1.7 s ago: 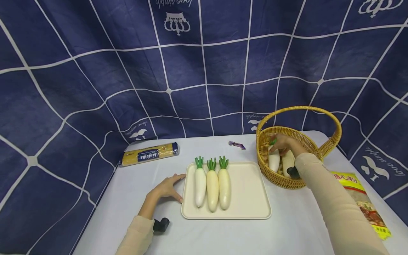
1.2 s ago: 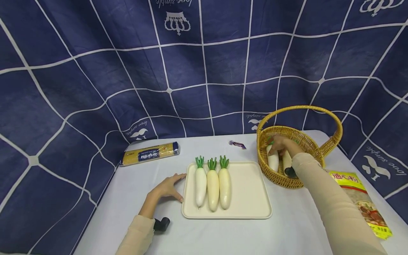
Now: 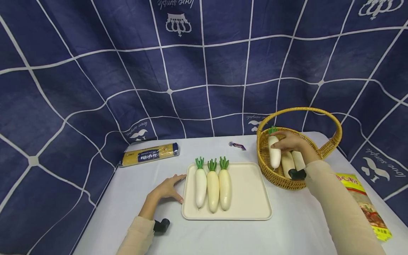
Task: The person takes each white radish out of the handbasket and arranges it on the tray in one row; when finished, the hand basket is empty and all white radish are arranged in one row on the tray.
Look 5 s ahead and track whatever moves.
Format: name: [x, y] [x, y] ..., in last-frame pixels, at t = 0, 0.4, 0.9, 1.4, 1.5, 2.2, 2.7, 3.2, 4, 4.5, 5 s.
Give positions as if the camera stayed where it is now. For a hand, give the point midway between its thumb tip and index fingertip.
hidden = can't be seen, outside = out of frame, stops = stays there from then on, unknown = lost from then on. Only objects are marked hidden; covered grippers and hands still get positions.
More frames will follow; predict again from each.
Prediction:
white radish with green top: [275, 151] [278, 152] [279, 155] [276, 165] [275, 168] [265, 179] [253, 182] [243, 182] [237, 184] stops
right hand: [272, 142] [276, 141] [279, 142] [275, 152] [274, 155] [263, 167] [250, 169] [241, 170] [234, 173] stops

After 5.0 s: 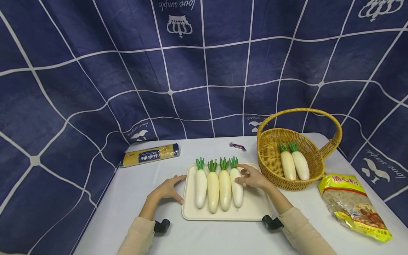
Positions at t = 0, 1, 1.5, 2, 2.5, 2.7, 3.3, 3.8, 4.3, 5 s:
cream-colored radish with green top: [289, 166] [289, 166] [289, 166] [289, 166] [288, 167] [288, 166] [286, 165] [284, 164] [283, 158] [287, 156]
right hand: [235, 174] [267, 147] [277, 143] [278, 145] [280, 147] [281, 150] [279, 156] [278, 156] [278, 146] [285, 142]

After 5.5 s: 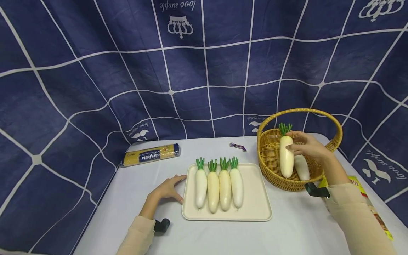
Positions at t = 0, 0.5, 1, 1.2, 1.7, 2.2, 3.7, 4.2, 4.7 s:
cream-colored radish with green top: [287, 156] [284, 165] [281, 174] [278, 175] [268, 179] [254, 180] [249, 187] [247, 187] [251, 188]
right hand: [287, 142] [285, 150] [280, 158] [276, 161] [267, 164] [251, 166] [245, 173] [244, 173] [246, 176]

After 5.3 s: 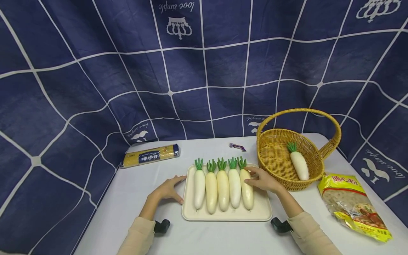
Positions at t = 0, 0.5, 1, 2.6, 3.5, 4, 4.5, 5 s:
white radish with green top: [300, 165] [300, 165] [300, 165] [300, 165] [299, 164] [293, 161] [289, 155] [288, 154]
right hand: [244, 177] [245, 176] [254, 168] [290, 145] [297, 156] [291, 151] [288, 144] [286, 140]

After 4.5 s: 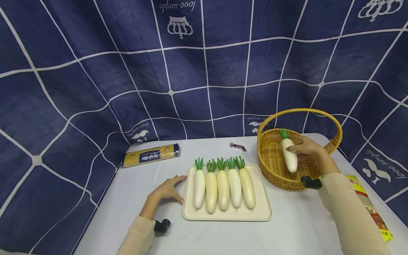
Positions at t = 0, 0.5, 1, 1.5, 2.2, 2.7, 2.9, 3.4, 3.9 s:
white radish with green top: [289, 155] [288, 153] [287, 160] [285, 169] [273, 178] [257, 182] stops
right hand: [289, 144] [287, 140] [285, 146] [282, 155] [268, 164] [253, 169] stops

